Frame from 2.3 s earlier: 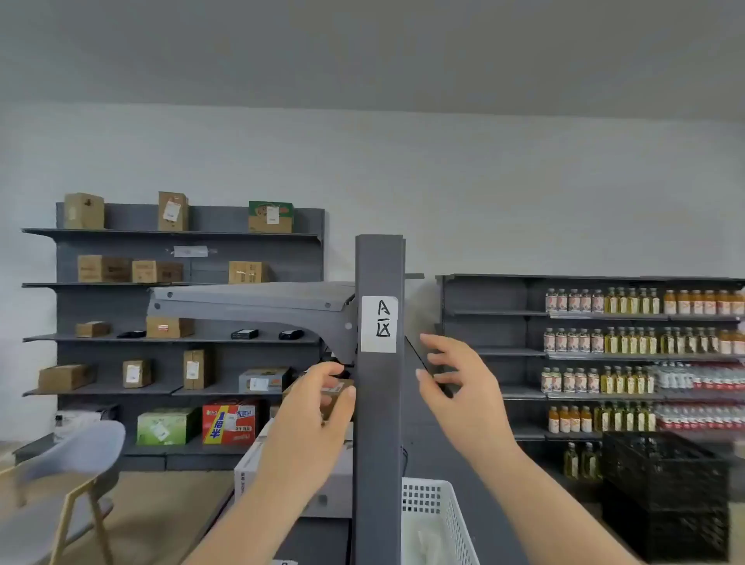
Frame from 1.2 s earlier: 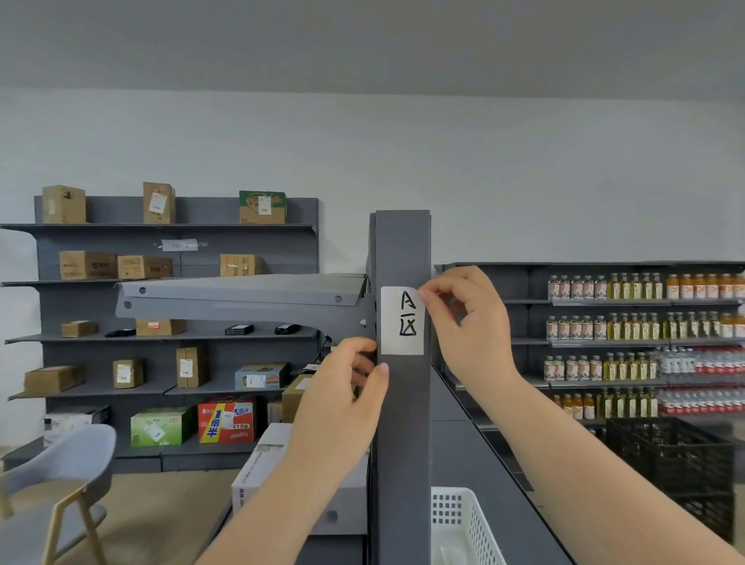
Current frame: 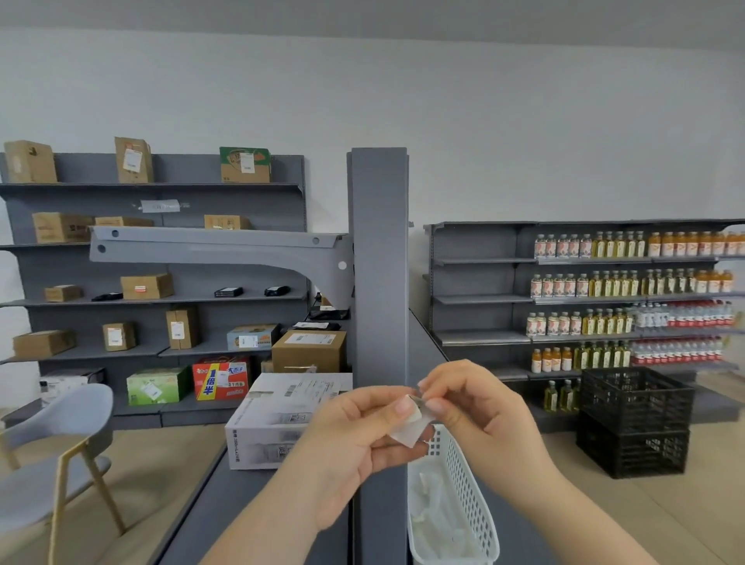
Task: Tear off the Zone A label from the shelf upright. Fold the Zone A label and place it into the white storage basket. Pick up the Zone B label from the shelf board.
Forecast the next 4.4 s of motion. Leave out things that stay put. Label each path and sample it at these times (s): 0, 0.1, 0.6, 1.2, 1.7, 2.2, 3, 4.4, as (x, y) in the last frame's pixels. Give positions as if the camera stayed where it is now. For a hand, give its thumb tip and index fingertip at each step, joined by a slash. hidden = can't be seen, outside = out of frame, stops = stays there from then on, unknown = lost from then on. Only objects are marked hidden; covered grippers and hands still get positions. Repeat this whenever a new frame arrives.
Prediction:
white Zone A label: (411, 423) (413, 435) (420, 454) (435, 454) (444, 463) (436, 462) hidden hidden
white Zone B label: hidden hidden (277, 528) (277, 528) (277, 528) (277, 528) (277, 528) (320, 464)
left hand: (413, 407)/(423, 399) (416, 416)/(420, 413) (435, 443)/(427, 442) (441, 447)/(446, 443) (437, 455)/(428, 435) (439, 459)/(427, 440) (234, 522)/(238, 497) (284, 498)/(275, 436)
right hand: (430, 403)/(426, 401) (428, 420)/(425, 418) (426, 459)/(422, 441) (448, 442)/(434, 442) (447, 466)/(438, 450) (448, 458)/(443, 459) (442, 488)/(433, 486) (348, 431)/(331, 442)

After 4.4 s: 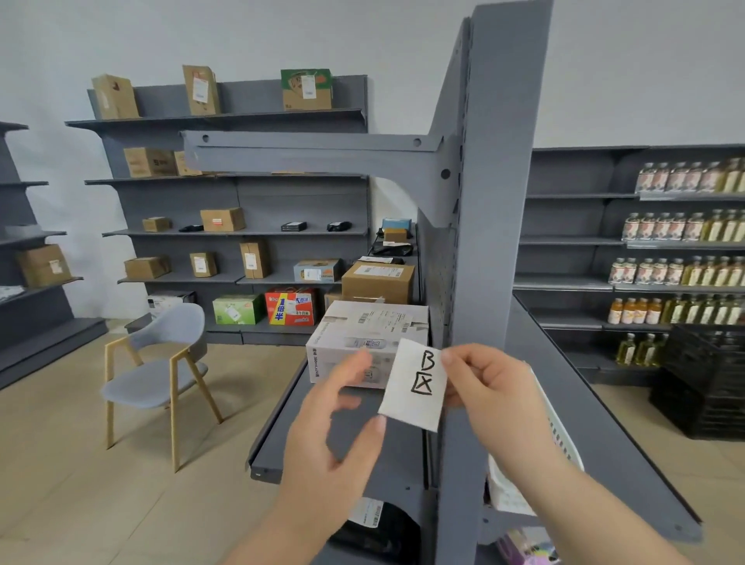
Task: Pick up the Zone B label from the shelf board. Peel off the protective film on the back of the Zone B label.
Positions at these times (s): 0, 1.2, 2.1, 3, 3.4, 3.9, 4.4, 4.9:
white Zone B label: (416, 384) (556, 333) (498, 350) (494, 348) (493, 350) (520, 380) (519, 380) (515, 385)
left hand: (385, 411)/(373, 352) (509, 365)/(529, 367) (516, 368)/(540, 365) (507, 375)/(543, 378) (515, 381)/(538, 382) (551, 391)/(534, 366) (553, 398)/(533, 382) (555, 410)/(511, 379)
right hand: (445, 355)/(428, 365) (627, 290)/(625, 261) (529, 372)/(526, 361) (531, 366)/(533, 374) (530, 374)/(531, 384) (535, 383)/(518, 399) (530, 384)/(521, 405) (529, 395)/(522, 415)

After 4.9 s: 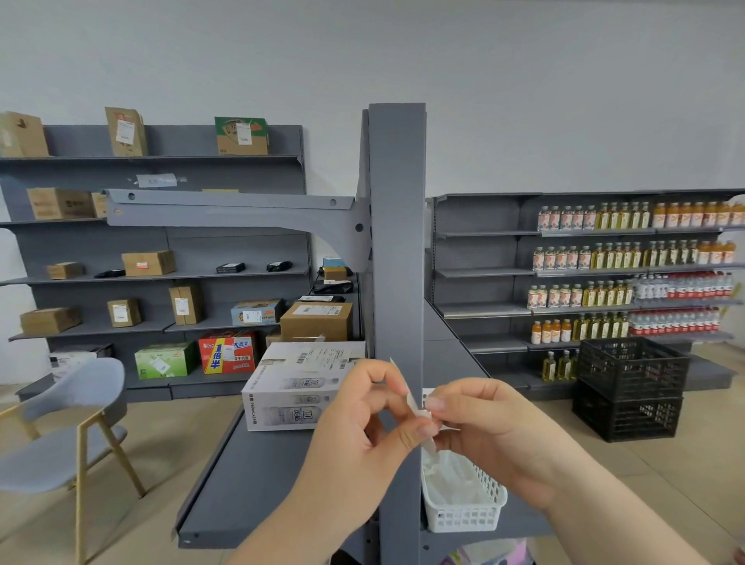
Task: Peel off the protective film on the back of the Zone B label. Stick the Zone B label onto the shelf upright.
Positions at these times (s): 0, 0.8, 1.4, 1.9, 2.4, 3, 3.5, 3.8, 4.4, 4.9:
white Zone B label: (414, 403) (414, 348) (418, 346) (418, 372) (510, 358) (537, 397) (489, 354) (450, 336) (416, 309) (406, 246)
translucent label backing film: hidden hidden hidden (387, 391) (424, 439) hidden hidden hidden hidden hidden
left hand: (440, 419)/(407, 397) (423, 388)/(432, 384) (408, 382)/(426, 384) (360, 394)/(373, 395) (426, 460)/(433, 469) (478, 465)/(475, 446) (464, 336)/(509, 356) (459, 341)/(487, 337) (409, 310)/(427, 310) (389, 236)/(391, 259)
right hand: (425, 410)/(424, 428) (428, 382)/(422, 388) (421, 379)/(417, 390) (446, 349)/(442, 357) (544, 343)/(540, 346) (570, 384)/(569, 390) (514, 355)/(513, 361) (456, 369)/(458, 368) (431, 282)/(426, 286) (420, 211)/(422, 232)

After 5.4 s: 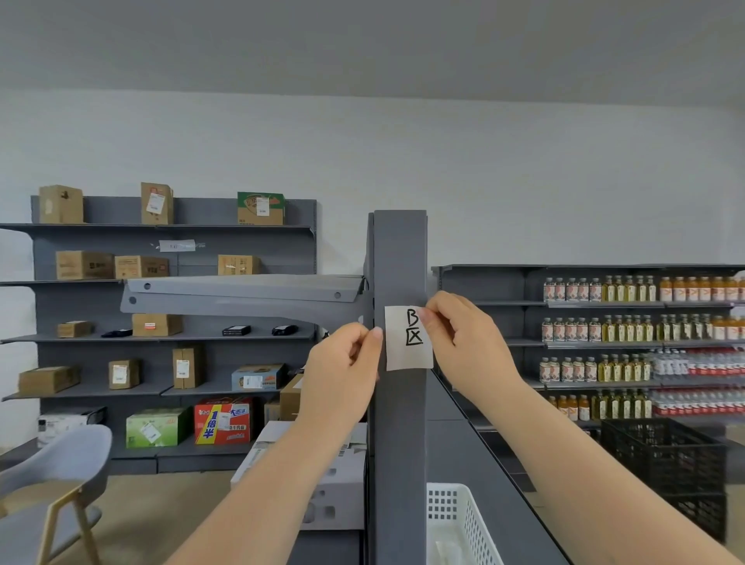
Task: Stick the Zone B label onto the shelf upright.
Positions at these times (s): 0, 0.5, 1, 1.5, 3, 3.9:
left hand: (374, 330)/(372, 358) (383, 319)/(381, 317) (384, 293)/(373, 313) (389, 290)/(374, 311) (388, 323)/(363, 327) (381, 346)/(368, 336)
right hand: (425, 308)/(430, 328) (422, 316)/(425, 336) (416, 298)/(422, 318) (414, 292)/(426, 315) (415, 317)/(431, 331) (423, 346)/(433, 358)

